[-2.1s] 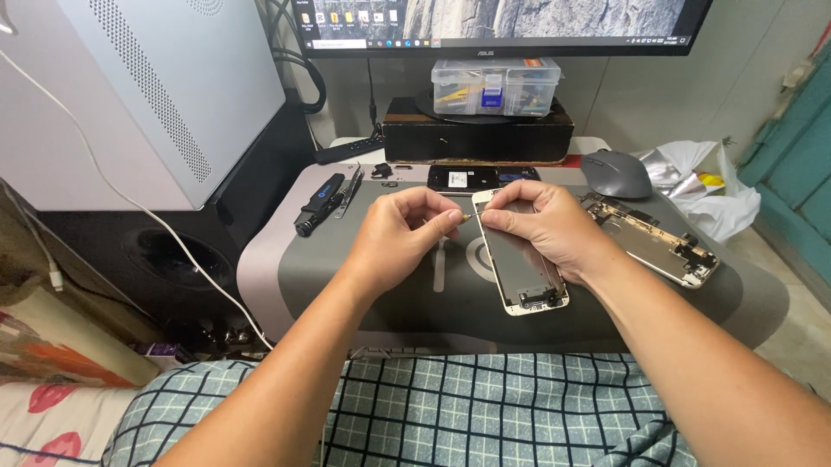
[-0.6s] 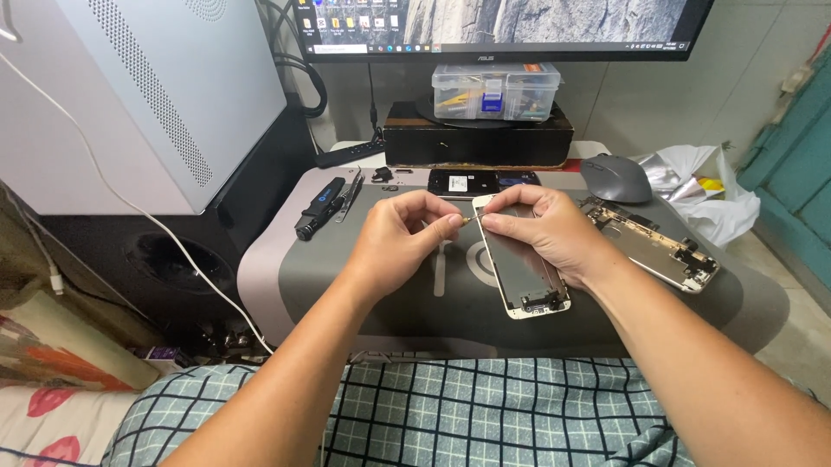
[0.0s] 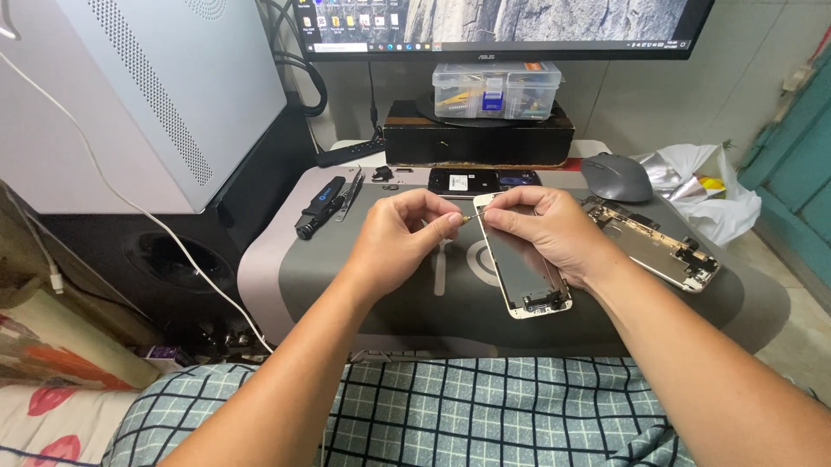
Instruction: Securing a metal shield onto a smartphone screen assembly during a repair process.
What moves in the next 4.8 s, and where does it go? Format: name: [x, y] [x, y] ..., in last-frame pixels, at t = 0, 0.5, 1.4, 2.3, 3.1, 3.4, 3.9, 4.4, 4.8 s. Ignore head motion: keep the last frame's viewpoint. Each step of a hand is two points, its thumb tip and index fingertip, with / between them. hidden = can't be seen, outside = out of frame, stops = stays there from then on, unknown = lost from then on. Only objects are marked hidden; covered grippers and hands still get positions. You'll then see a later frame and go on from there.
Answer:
right hand: [486, 214]/[487, 208] [487, 214]/[488, 208] [496, 211]/[498, 185] [492, 213]/[496, 184] [489, 220]/[491, 188] [489, 230]/[487, 196] stops

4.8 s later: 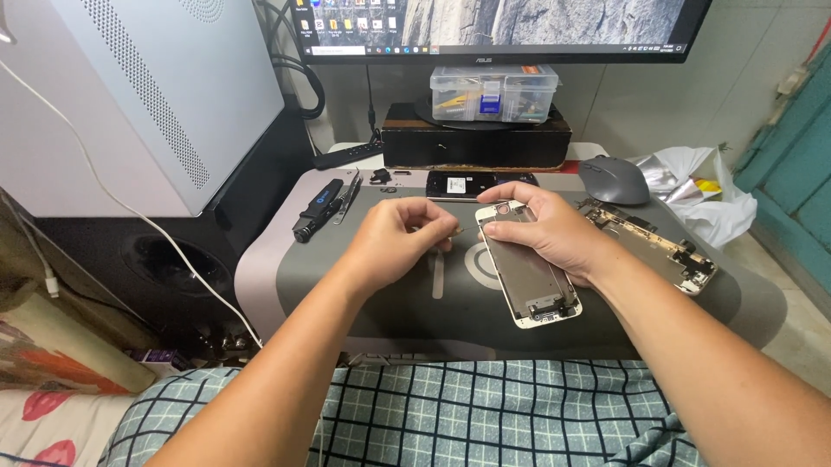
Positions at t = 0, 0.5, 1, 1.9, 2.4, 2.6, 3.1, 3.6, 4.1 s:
white smartphone screen assembly with metal shield: [526, 262] [526, 262] [523, 252] [521, 243] [515, 245] stops
small gold precision screwdriver: [456, 230] [456, 230] [427, 216] [367, 194] [455, 210] [458, 216] stops
left hand: [451, 224]/[454, 230] [451, 225]/[455, 231] [424, 215]/[426, 212] [355, 200]/[358, 190] [451, 214]/[450, 208] [451, 219]/[452, 212] stops
right hand: [488, 233]/[483, 199] [488, 233]/[483, 200] [502, 217]/[498, 187] [498, 206]/[492, 195] [487, 215]/[486, 200] [485, 217]/[485, 201] [484, 220]/[487, 209] stops

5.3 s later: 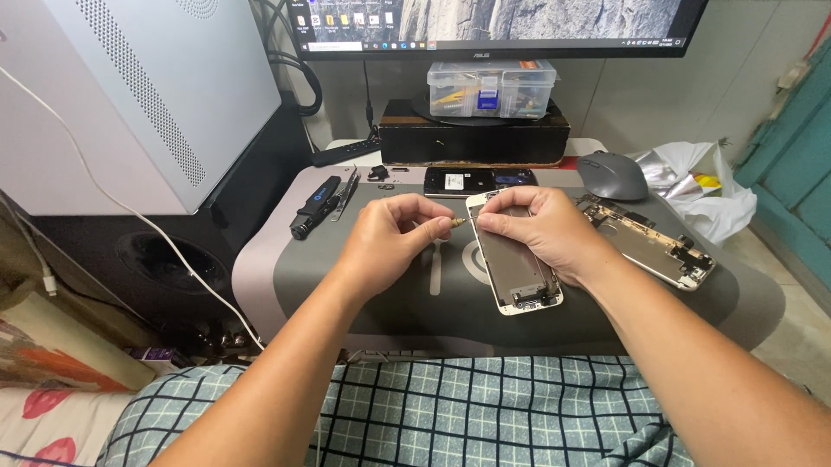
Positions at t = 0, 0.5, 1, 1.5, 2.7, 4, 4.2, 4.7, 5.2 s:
white smartphone screen assembly with metal shield: [514, 252] [514, 253] [516, 241] [520, 230] [522, 227] [514, 234] stops
right hand: [481, 222]/[485, 213] [477, 225]/[484, 216] [489, 214]/[489, 177] [495, 199]/[499, 167] [493, 207]/[505, 191] [486, 221]/[497, 199] [484, 221]/[496, 201] stops

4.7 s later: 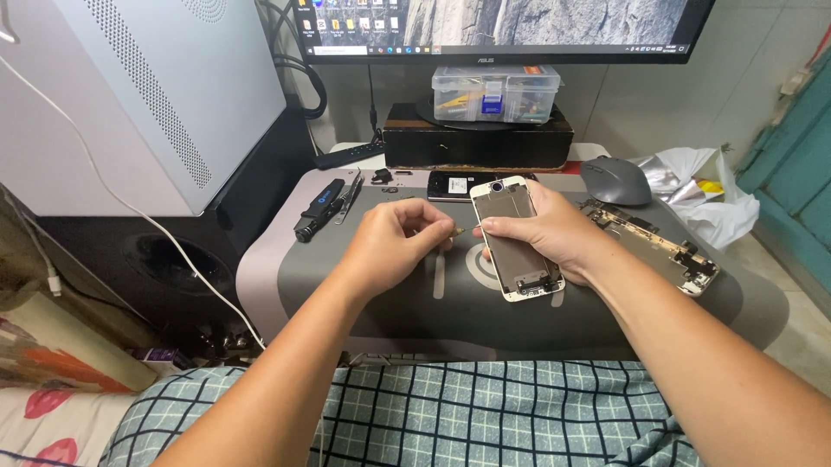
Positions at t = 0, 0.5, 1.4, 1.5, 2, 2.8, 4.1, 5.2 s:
white smartphone screen assembly with metal shield: [517, 239] [517, 239] [518, 236] [517, 236] [517, 237] [516, 239] [514, 218] [507, 230]
small gold precision screwdriver: [456, 231] [456, 230] [455, 227] [456, 227] [456, 227] [455, 230] [374, 185] [461, 217]
left hand: [448, 228]/[451, 230] [448, 228]/[453, 230] [455, 233]/[452, 222] [453, 224]/[454, 225] [450, 234]/[452, 221] [448, 233]/[455, 228] [362, 198]/[366, 185] [454, 218]/[456, 211]
right hand: [483, 224]/[496, 204] [482, 225]/[497, 204] [483, 224]/[496, 201] [482, 224]/[496, 202] [482, 224]/[496, 202] [482, 225]/[494, 205] [507, 208]/[503, 186] [489, 219]/[490, 207]

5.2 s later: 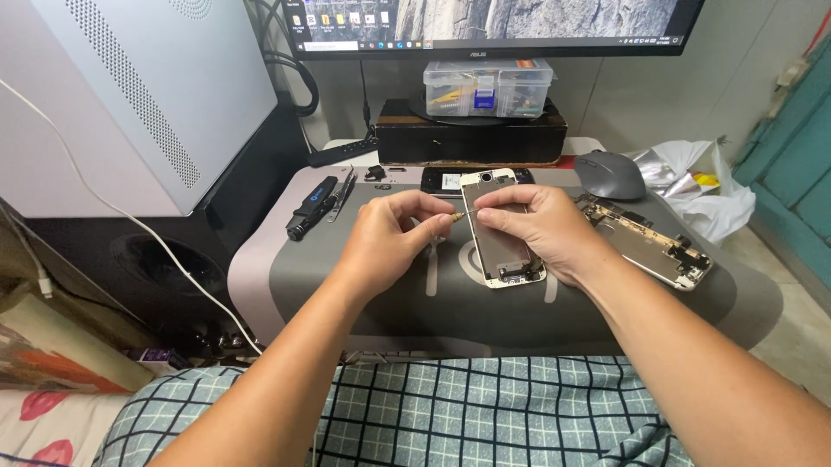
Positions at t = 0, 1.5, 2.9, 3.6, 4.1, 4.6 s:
white smartphone screen assembly with metal shield: [503, 228] [503, 230] [513, 210] stops
left hand: [448, 218]/[450, 210] [448, 219]/[450, 214] [447, 227]/[451, 219] [447, 227]/[450, 217] [447, 226]/[450, 216] [448, 236]/[451, 219]
right hand: [484, 218]/[485, 205] [483, 221]/[484, 208] [489, 208]/[510, 174] [488, 208]/[507, 175] [488, 207]/[507, 173] [482, 219]/[503, 179]

